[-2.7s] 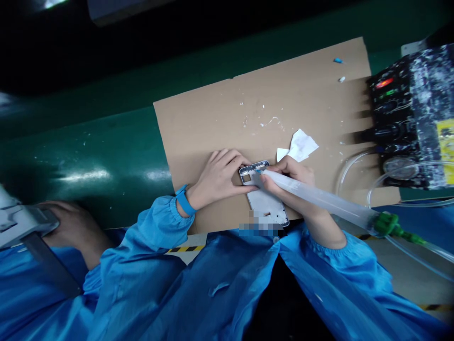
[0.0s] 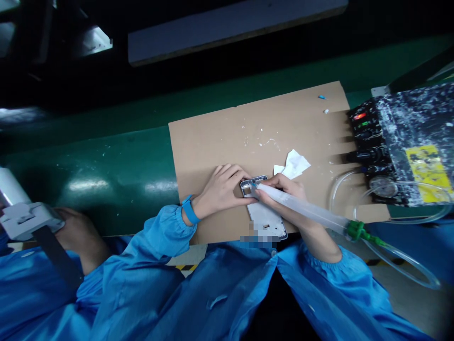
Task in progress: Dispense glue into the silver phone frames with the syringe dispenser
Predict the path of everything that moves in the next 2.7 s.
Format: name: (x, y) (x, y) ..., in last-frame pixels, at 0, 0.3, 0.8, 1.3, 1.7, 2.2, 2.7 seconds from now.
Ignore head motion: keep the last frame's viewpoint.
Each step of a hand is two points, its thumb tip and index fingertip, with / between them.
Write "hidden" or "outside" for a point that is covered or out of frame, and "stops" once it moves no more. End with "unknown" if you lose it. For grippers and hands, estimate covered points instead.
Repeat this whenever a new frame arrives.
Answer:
glue syringe dispenser: (305, 208) (304, 208) (308, 209) (305, 207) (307, 206) (327, 206) (328, 211)
silver phone frame: (262, 207) (262, 208) (262, 208) (262, 209) (263, 209) (233, 155) (233, 155)
left hand: (257, 198)/(248, 182) (257, 198)/(248, 182) (257, 198)/(248, 183) (259, 200)/(248, 182) (259, 201)/(248, 183) (217, 134)/(207, 119) (221, 145)/(219, 134)
right hand: (256, 189)/(262, 189) (256, 189)/(262, 188) (257, 189)/(265, 190) (257, 189)/(263, 190) (257, 190)/(264, 190) (271, 182)/(279, 181) (273, 185)/(279, 183)

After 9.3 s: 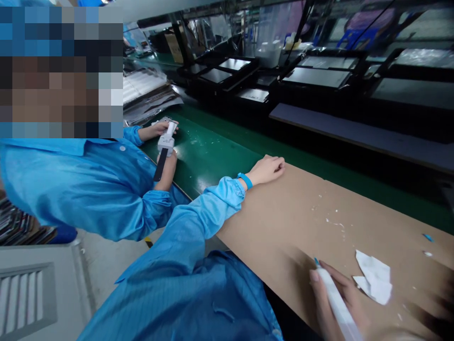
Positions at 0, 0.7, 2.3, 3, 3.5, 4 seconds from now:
glue syringe dispenser: (340, 308) outside hidden hidden (342, 312) (343, 320)
left hand: (282, 168)/(282, 170) (272, 162)/(272, 162) (265, 152)/(265, 155) (265, 151)/(265, 155) (266, 152)/(266, 155) (261, 148)/(265, 151)

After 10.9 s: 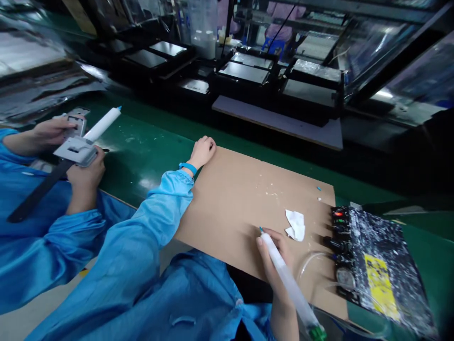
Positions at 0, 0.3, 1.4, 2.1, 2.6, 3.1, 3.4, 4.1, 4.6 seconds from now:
glue syringe dispenser: (287, 278) (288, 278) (281, 264) (280, 263) (275, 254) (275, 254) (284, 277) (315, 287) (339, 296)
silver phone frame: hidden (74, 138) (74, 138) (74, 138) (74, 138) (74, 138) (74, 138) (180, 139) (240, 198)
left hand: (212, 145)/(215, 148) (212, 145)/(215, 147) (213, 145)/(215, 147) (213, 145)/(214, 147) (213, 145)/(215, 147) (213, 145)/(214, 147) (212, 145)/(214, 147) (185, 144)/(169, 130) (226, 204)/(233, 177)

